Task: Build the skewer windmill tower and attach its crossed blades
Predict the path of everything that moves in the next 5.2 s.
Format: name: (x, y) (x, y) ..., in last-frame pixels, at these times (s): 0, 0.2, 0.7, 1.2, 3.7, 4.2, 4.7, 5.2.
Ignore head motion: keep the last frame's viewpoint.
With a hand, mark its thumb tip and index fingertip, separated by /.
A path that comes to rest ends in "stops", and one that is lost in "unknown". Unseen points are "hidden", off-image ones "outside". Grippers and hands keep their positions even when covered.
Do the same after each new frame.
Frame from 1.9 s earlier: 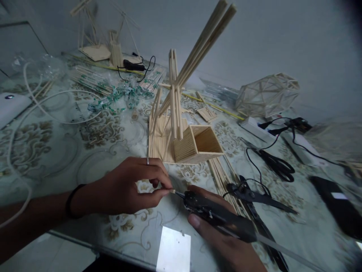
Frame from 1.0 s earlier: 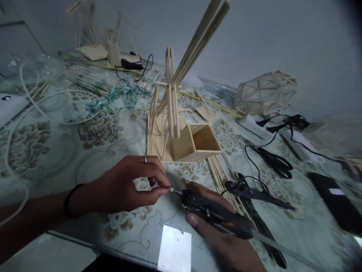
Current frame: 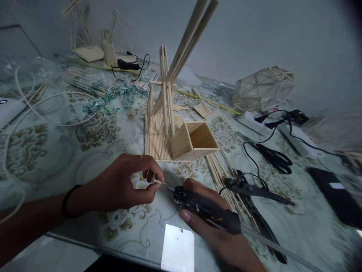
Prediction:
black hot glue gun: (204, 208) (203, 207) (204, 208) (208, 208) hidden (331, 222) stops
short wooden skewer piece: (159, 182) (157, 182) (158, 183) (160, 184) (155, 153) (154, 152) (156, 152) (157, 152)
left hand: (156, 185)/(160, 184) (155, 184)/(158, 184) (156, 183)/(160, 185) (158, 182)/(160, 182) (152, 151)/(156, 151) (154, 149)/(158, 147) stops
right hand: (178, 208)/(190, 218) (177, 206)/(192, 217) (177, 208)/(184, 217) (182, 212)/(180, 203) unknown

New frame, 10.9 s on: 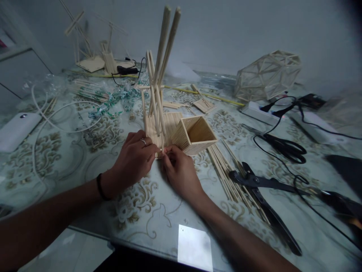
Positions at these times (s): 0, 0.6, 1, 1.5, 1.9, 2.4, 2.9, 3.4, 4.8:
left hand: (154, 149)/(159, 155) (156, 150)/(159, 154) (156, 150)/(159, 153) (148, 141)/(149, 143) (120, 118)/(122, 121) (125, 121)/(123, 125) (144, 147)/(142, 148) (149, 151)/(148, 153) (151, 154)/(146, 155)
right hand: (162, 152)/(162, 157) (163, 152)/(162, 157) (163, 152)/(162, 157) (164, 152)/(162, 156) (165, 161)/(162, 155) (166, 161)/(163, 157) (163, 153)/(161, 149) (163, 151)/(159, 152) (166, 151)/(161, 151)

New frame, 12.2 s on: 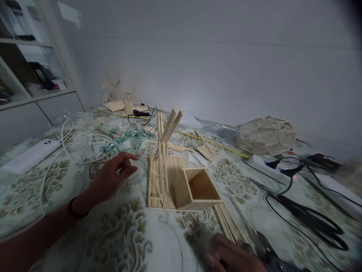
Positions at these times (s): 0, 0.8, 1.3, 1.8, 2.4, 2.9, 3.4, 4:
left hand: (135, 166)/(136, 163) (145, 187)/(147, 181) (150, 200)/(146, 200) (150, 198)/(146, 201) (151, 198)/(146, 201) (151, 199)/(149, 206) unknown

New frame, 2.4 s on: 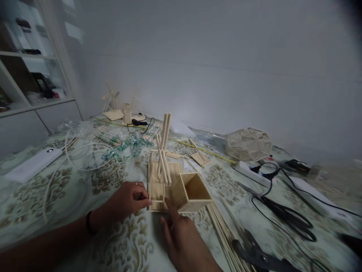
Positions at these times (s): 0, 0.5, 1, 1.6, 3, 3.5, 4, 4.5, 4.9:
skewer windmill model with base and box: (169, 181) (170, 182) (171, 181) (174, 180) hidden (168, 187) (168, 187) (168, 187) (165, 189)
black long-handled cutters: (257, 255) (257, 255) (257, 255) (257, 255) (257, 255) (257, 255) (298, 260) (283, 229) (275, 226)
black scissors: (282, 212) (282, 212) (282, 212) (282, 212) (273, 204) (283, 210) stops
right hand: (163, 218)/(160, 203) (158, 215)/(159, 207) (163, 213)/(169, 207) (192, 213)/(190, 204) (287, 213)/(285, 226) outside outside (291, 252)/(287, 255) (260, 253)/(260, 257)

